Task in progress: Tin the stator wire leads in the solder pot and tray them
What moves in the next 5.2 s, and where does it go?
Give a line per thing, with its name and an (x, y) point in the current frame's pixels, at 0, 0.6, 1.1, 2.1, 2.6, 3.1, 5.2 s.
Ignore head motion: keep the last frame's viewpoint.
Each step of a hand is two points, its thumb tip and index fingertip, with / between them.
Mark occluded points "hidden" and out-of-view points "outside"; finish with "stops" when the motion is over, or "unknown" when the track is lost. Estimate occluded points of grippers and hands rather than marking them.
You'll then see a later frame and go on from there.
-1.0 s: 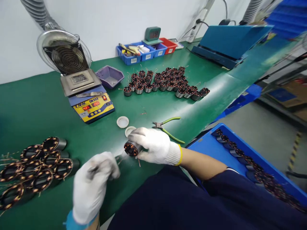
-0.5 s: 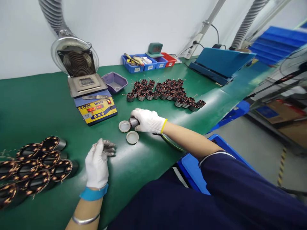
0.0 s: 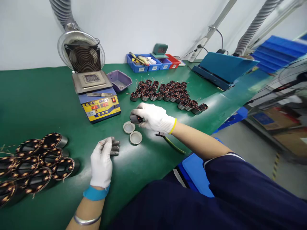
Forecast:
copper-wound stator: (136, 118) (106, 80) (85, 56) (223, 145) (252, 185) hidden hidden
right hand: (137, 123)/(132, 114) (110, 77)/(104, 75) (87, 62)/(87, 52) (217, 143)/(218, 140) (242, 172)/(244, 175) (179, 111)/(190, 95) unknown

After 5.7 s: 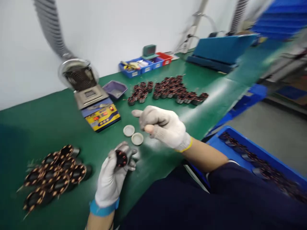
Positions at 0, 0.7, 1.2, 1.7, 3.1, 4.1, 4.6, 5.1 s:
copper-wound stator: (122, 157) (134, 156) (135, 152) (134, 124) (73, 82) (176, 101) (258, 167) hidden
left hand: (113, 155)/(120, 149) (120, 154)/(119, 151) (127, 152)/(128, 162) (109, 141)/(115, 146) (114, 140)/(117, 141) unknown
right hand: (135, 131)/(129, 131) (139, 155)/(125, 149) (138, 155)/(126, 144) (137, 128)/(130, 121) (76, 84)/(79, 87) (172, 102)/(171, 98) (250, 159)/(255, 163) (199, 118)/(208, 106)

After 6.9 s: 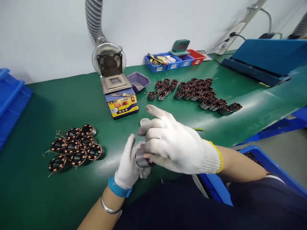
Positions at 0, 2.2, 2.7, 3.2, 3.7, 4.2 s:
copper-wound stator: (144, 158) (161, 133) (152, 119) (150, 115) (132, 89) (112, 60)
right hand: (146, 153)/(148, 153) (162, 138)/(155, 123) (155, 124)/(149, 115) (150, 115)/(150, 116) unknown

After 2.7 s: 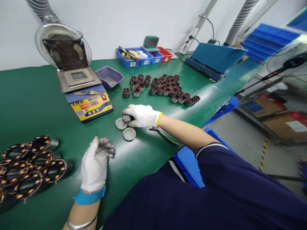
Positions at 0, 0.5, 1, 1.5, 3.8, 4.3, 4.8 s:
copper-wound stator: (128, 118) (125, 114) (99, 85) (66, 48) hidden hidden hidden
copper-wound stator: hidden hidden hidden hidden (153, 139) (117, 159) (122, 162)
left hand: (98, 135)/(105, 140) (101, 137)/(108, 141) (101, 136)/(110, 137) (103, 138)/(113, 138) (129, 141)/(128, 140) (115, 140)/(125, 155) (109, 143)/(123, 146)
right hand: (131, 122)/(123, 114) (124, 114)/(125, 114) unknown

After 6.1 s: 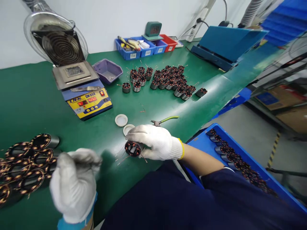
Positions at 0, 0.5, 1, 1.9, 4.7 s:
copper-wound stator: (133, 148) (129, 114) (126, 110) (48, 44) hidden
left hand: (78, 154)/(95, 160) (81, 138)/(100, 141) (89, 137)/(102, 140) (114, 141)/(114, 135) unknown
right hand: (137, 152)/(124, 138) (132, 120)/(126, 110) (127, 117)/(121, 105) (50, 42)/(56, 41) (144, 158)/(144, 149)

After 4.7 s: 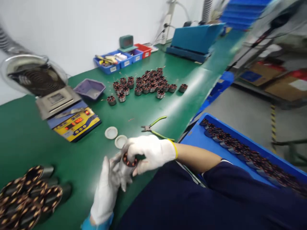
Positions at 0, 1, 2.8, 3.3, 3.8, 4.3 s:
copper-wound stator: (129, 162) (90, 192) (120, 131) (113, 128) (108, 124) (26, 81)
right hand: (133, 169)/(132, 159) (95, 188)/(101, 181) (122, 136)/(116, 125) (117, 132)/(110, 123) (107, 125)/(108, 125) (31, 86)/(40, 89)

